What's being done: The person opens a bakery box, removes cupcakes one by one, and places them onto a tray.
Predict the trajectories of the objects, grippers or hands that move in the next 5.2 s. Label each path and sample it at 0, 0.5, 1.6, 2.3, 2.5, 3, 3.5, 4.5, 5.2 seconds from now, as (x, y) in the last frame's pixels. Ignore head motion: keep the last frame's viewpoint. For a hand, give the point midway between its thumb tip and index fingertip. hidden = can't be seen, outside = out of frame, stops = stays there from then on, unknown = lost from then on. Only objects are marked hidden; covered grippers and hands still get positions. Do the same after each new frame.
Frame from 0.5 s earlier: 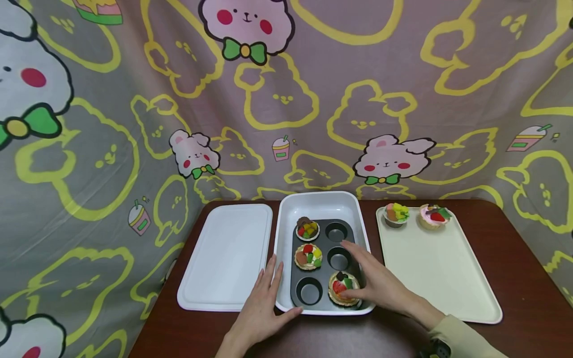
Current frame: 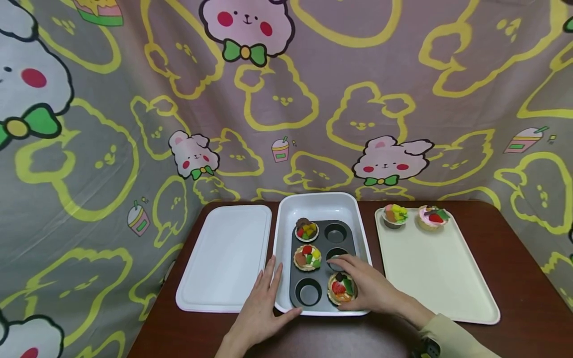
cream cupcake with strawberry, dark berry and green leaf: (342, 289) (342, 291) (345, 278) (342, 267) (343, 264) (346, 260) (356, 257) (397, 247) (433, 243)
right hand: (331, 286) (335, 292) (340, 281) (338, 268) (339, 263) (348, 262) (359, 256) (400, 247) (435, 245)

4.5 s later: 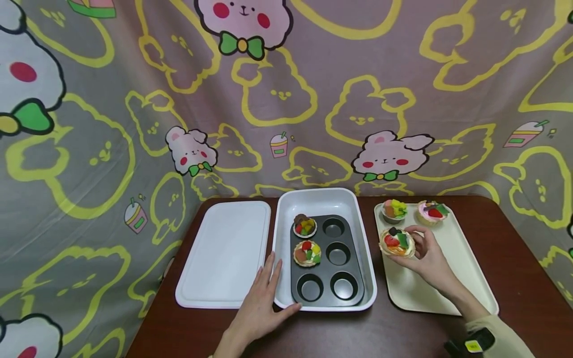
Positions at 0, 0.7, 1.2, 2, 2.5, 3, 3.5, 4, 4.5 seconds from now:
cream cupcake with strawberry, dark berry and green leaf: (397, 243) (432, 239) (447, 240) stops
right hand: (399, 243) (435, 241) (450, 241) (454, 230) (408, 207) (360, 213) (327, 215) (314, 218) (309, 226)

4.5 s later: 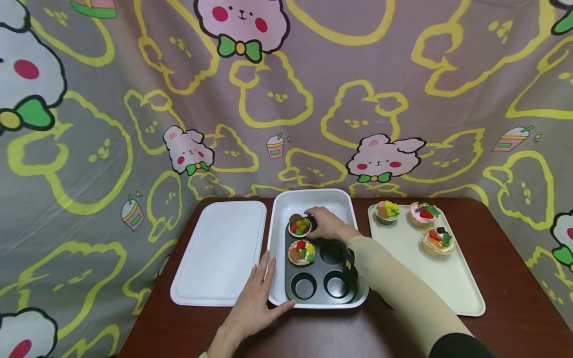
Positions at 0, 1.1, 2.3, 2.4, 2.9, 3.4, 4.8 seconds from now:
chocolate cupcake with fruit topping: (300, 226) (299, 226) (314, 210) (316, 210) (328, 211) (339, 211) (390, 234)
right hand: (304, 226) (299, 228) (312, 211) (315, 211) (328, 211) (344, 211) (394, 238)

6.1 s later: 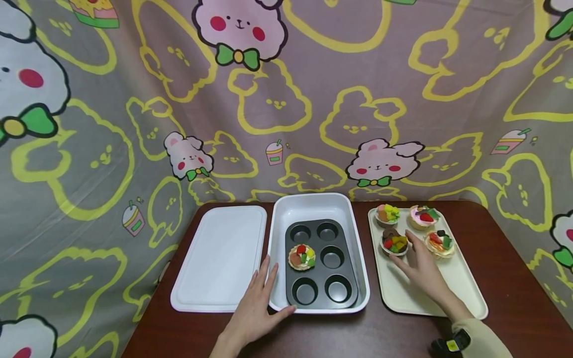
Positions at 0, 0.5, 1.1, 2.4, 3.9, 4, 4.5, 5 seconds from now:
cream cupcake with brown cookie and red, yellow and green fruit: (302, 258) (302, 258) (302, 258) (302, 258) (305, 253) (306, 252) (309, 240) (323, 238)
right hand: (399, 244) (364, 251) (334, 255) (306, 254) (304, 255) (304, 253) (310, 241) (324, 238)

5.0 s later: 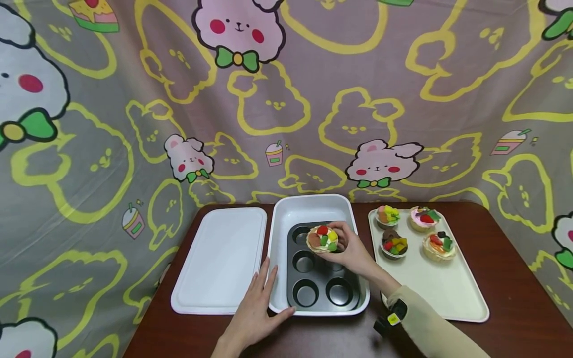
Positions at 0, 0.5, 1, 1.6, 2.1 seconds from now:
cream cupcake with brown cookie and red, yellow and green fruit: (322, 240) (347, 249) (381, 261) (422, 277) (447, 284)
right hand: (324, 240) (349, 247) (384, 261) (422, 278) (447, 284)

